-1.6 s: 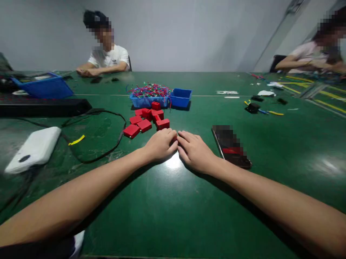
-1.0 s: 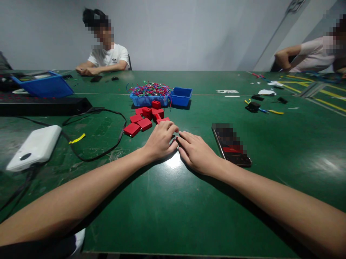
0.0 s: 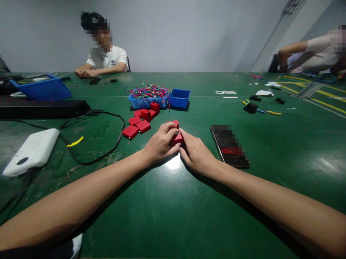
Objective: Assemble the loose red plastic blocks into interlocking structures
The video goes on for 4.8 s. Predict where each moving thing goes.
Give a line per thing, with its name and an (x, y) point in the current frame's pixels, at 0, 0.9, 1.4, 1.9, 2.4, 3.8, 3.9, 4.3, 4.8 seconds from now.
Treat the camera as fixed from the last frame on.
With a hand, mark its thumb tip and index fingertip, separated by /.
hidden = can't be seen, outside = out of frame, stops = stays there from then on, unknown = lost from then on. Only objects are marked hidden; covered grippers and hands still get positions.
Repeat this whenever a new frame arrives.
red U-shaped plastic base: (176, 134) (188, 136) (184, 141) (183, 140) stops
left hand: (179, 143)/(181, 134) (186, 152)/(187, 142) (183, 139)/(182, 144) (181, 137)/(181, 142) (180, 135)/(176, 144) (180, 134)/(176, 143) (180, 134)/(176, 143) (180, 135)/(176, 143) (179, 135)/(179, 142)
right hand: (181, 148)/(177, 130) (187, 128)/(181, 131) (180, 138)/(187, 132) (180, 135)/(181, 129) stops

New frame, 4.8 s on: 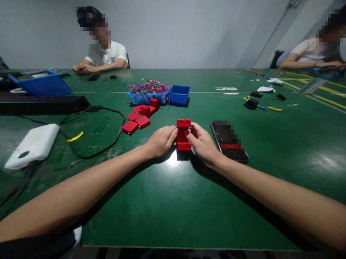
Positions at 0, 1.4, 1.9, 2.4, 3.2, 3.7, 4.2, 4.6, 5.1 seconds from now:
red U-shaped plastic base: (184, 135) (186, 129) (182, 123) (177, 123) (183, 133) (178, 129) (180, 133) (185, 144) (178, 124)
left hand: (179, 131)/(178, 138) (190, 147)/(182, 133) (182, 130)/(178, 127) (176, 123)/(169, 115) (180, 143)/(183, 129) (178, 135)/(172, 118) (181, 148)/(181, 121) (187, 161)/(188, 133) (172, 117)/(172, 116)
right hand: (181, 131)/(180, 124) (187, 128)/(195, 122) (191, 120)/(189, 120) (181, 128)/(184, 126) (185, 139)/(184, 127) (180, 138)/(181, 124) (178, 139)/(174, 127) (176, 147)/(175, 129) (177, 136)/(178, 125)

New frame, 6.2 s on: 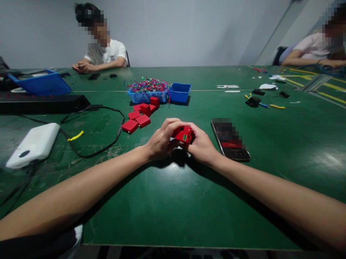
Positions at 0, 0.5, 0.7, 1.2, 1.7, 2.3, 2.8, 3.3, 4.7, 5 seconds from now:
red U-shaped plastic base: (183, 135) (178, 125) (179, 125) (181, 136) (185, 131) (182, 125) (176, 131) (179, 126) (190, 136) (189, 136)
left hand: (182, 142)/(187, 125) (171, 113)/(173, 119) (174, 116)/(175, 122) (180, 136)/(184, 133) (186, 142)/(187, 122) (182, 135)/(182, 127) (179, 136)/(180, 126) (176, 134)/(177, 125) (160, 119)/(152, 105) (159, 119)/(150, 105)
right hand: (177, 143)/(178, 128) (182, 131)/(187, 120) (185, 130)/(189, 119) (180, 143)/(178, 126) (183, 140)/(187, 122) (187, 130)/(190, 118) (175, 143)/(179, 125) (179, 135)/(180, 121) (185, 131)/(189, 121) (184, 131)/(188, 122)

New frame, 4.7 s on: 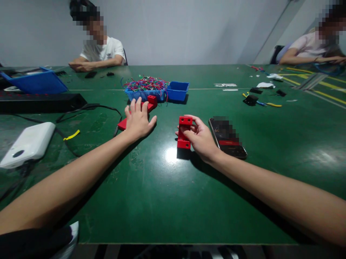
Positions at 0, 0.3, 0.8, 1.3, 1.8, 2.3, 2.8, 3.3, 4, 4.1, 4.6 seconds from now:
red plastic block: hidden hidden hidden hidden hidden hidden hidden (172, 133) (174, 127) (174, 127) (178, 127)
red plastic block: (123, 124) (122, 124) (121, 124) hidden hidden hidden hidden hidden (164, 133) (163, 136) (163, 136)
left hand: (155, 116)/(147, 102) (154, 116)/(145, 102) (154, 118)/(138, 100) (150, 118)/(138, 117) (153, 119)/(141, 117) (158, 123)/(145, 120) (172, 144)/(170, 134) (174, 141)/(169, 126) (174, 137)/(172, 121) (174, 141)/(174, 120) (178, 153)/(179, 114)
right hand: (179, 128)/(184, 118) (178, 128)/(183, 119) (178, 129)/(183, 120) (177, 129)/(181, 120) (177, 129)/(181, 120) (177, 129)/(181, 120) (173, 132)/(177, 125) (180, 124)/(181, 120) (179, 124)/(178, 121) (179, 124)/(178, 121) (175, 130)/(173, 119)

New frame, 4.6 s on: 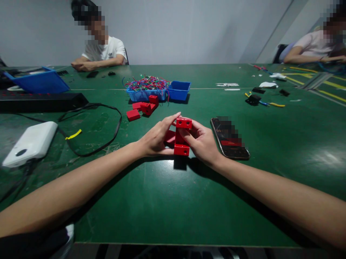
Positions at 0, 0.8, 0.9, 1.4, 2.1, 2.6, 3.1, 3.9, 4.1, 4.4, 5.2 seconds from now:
red U-shaped plastic base: (182, 137) (178, 128) (178, 129) (172, 121) (176, 126) (176, 125) (174, 125) stops
red plastic block: (181, 127) (186, 126) (186, 128) (186, 133) (187, 130) (185, 122) (181, 122) (193, 121) stops
left hand: (180, 154)/(182, 114) (175, 145)/(174, 111) (176, 144)/(175, 110) (177, 138)/(165, 105) (180, 146)/(171, 112) (176, 142)/(170, 110) (174, 141)/(166, 109) (177, 141)/(163, 107) (177, 141)/(164, 107) (178, 140)/(167, 106) (177, 142)/(167, 107)
right hand: (178, 130)/(176, 119) (184, 146)/(175, 128) (184, 147)/(175, 128) (182, 139)/(178, 135) (187, 120)/(191, 122) (185, 121)/(188, 121) (181, 123)/(184, 116) (191, 114)/(190, 121) (184, 121)/(190, 119) (185, 129)/(189, 120) (183, 124)/(195, 114)

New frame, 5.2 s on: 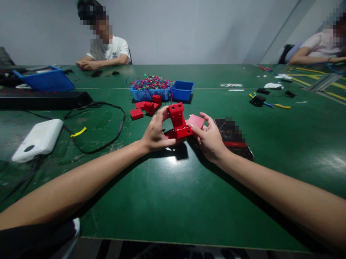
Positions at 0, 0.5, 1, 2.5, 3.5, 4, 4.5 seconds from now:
right hand: (189, 123)/(199, 113) (191, 132)/(193, 123) (194, 130)/(196, 123) (190, 119)/(191, 120) (199, 119)/(192, 112) (197, 122)/(191, 115) (194, 125)/(191, 113)

